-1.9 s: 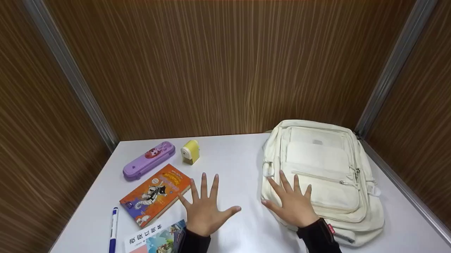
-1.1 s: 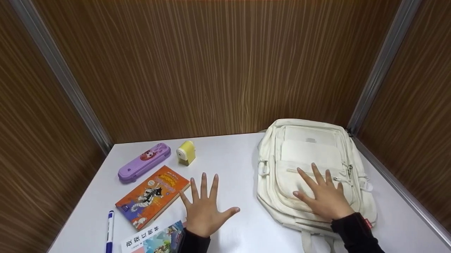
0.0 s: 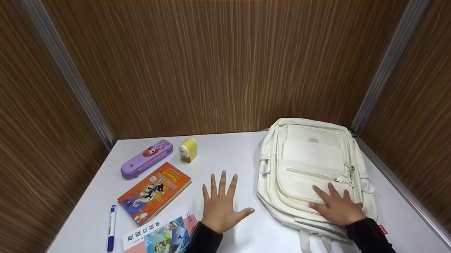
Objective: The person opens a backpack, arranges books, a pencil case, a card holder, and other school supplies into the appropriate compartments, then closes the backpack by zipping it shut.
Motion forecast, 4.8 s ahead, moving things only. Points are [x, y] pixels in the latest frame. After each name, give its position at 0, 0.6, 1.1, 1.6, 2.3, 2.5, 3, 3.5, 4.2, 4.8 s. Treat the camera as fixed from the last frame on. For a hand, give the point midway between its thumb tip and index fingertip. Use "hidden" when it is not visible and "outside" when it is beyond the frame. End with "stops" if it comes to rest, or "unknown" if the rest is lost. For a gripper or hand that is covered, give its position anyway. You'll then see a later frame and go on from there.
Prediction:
cream white backpack: [316, 177] [312, 179] [308, 179] [305, 180] [295, 182] [291, 183] [291, 183] [290, 182] [286, 182] [284, 178]
left hand: [249, 190] [281, 199] [292, 214] [286, 214] [268, 210] [263, 206] [277, 209] [295, 233] [272, 227] [258, 213]
right hand: [315, 193] [307, 195] [305, 196] [319, 188] [316, 184] [313, 183] [311, 185] [310, 187] [305, 193] [299, 195]

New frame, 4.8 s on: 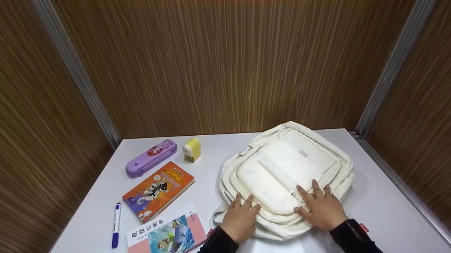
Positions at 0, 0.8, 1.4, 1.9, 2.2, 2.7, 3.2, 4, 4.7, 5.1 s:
left hand: [259, 213] [252, 207] [253, 207] [253, 207] [252, 207] [257, 213] [258, 212] [261, 212] [257, 207] [248, 205]
right hand: [300, 196] [308, 190] [328, 208] [328, 218] [333, 222] [328, 226] [318, 227] [304, 234] [299, 239] [303, 239]

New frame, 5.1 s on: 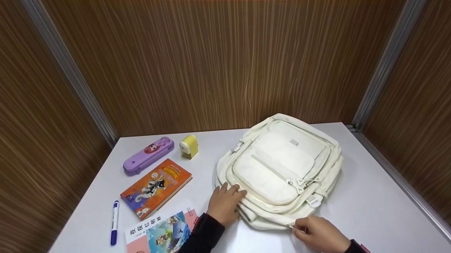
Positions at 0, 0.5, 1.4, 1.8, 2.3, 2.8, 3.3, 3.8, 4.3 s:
left hand: [245, 200] [251, 207] [265, 219] [270, 220] [275, 219] [272, 219] [249, 211] [254, 217] [258, 218]
right hand: [299, 232] [300, 235] [296, 230] [295, 229] [294, 228] [298, 229] [307, 227] [302, 226] [296, 226]

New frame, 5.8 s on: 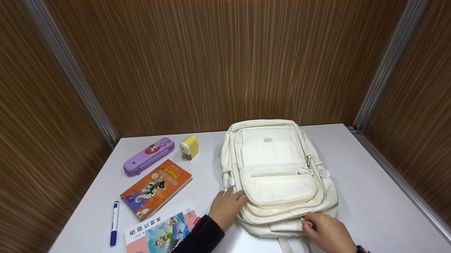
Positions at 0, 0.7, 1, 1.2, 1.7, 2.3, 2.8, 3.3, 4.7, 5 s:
left hand: [245, 202] [249, 210] [251, 213] [254, 215] [263, 215] [252, 208] [243, 187] [243, 189] [250, 199] [255, 199]
right hand: [307, 224] [301, 228] [295, 230] [288, 233] [277, 234] [283, 240] [290, 240] [296, 240] [281, 249] [284, 243]

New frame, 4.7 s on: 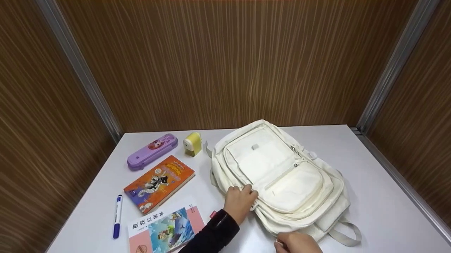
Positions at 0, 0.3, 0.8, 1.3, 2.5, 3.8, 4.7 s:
cream white backpack: [278, 179] [276, 177] [275, 177] [275, 176] [273, 174] stops
left hand: [252, 196] [257, 197] [260, 197] [244, 188] [246, 188] [251, 191] [265, 199]
right hand: [282, 247] [285, 241] [290, 239] [297, 231] [295, 233] [294, 223] [296, 186]

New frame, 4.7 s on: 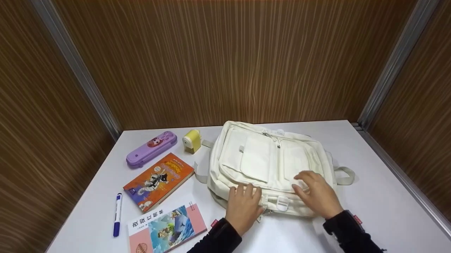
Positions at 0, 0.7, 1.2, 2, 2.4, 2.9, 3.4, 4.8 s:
left hand: [265, 196] [270, 195] [259, 192] [247, 187] [254, 189] [283, 208] [275, 203] [261, 193]
right hand: [296, 183] [302, 182] [298, 192] [287, 202] [294, 192] [311, 170] [313, 176] [306, 184]

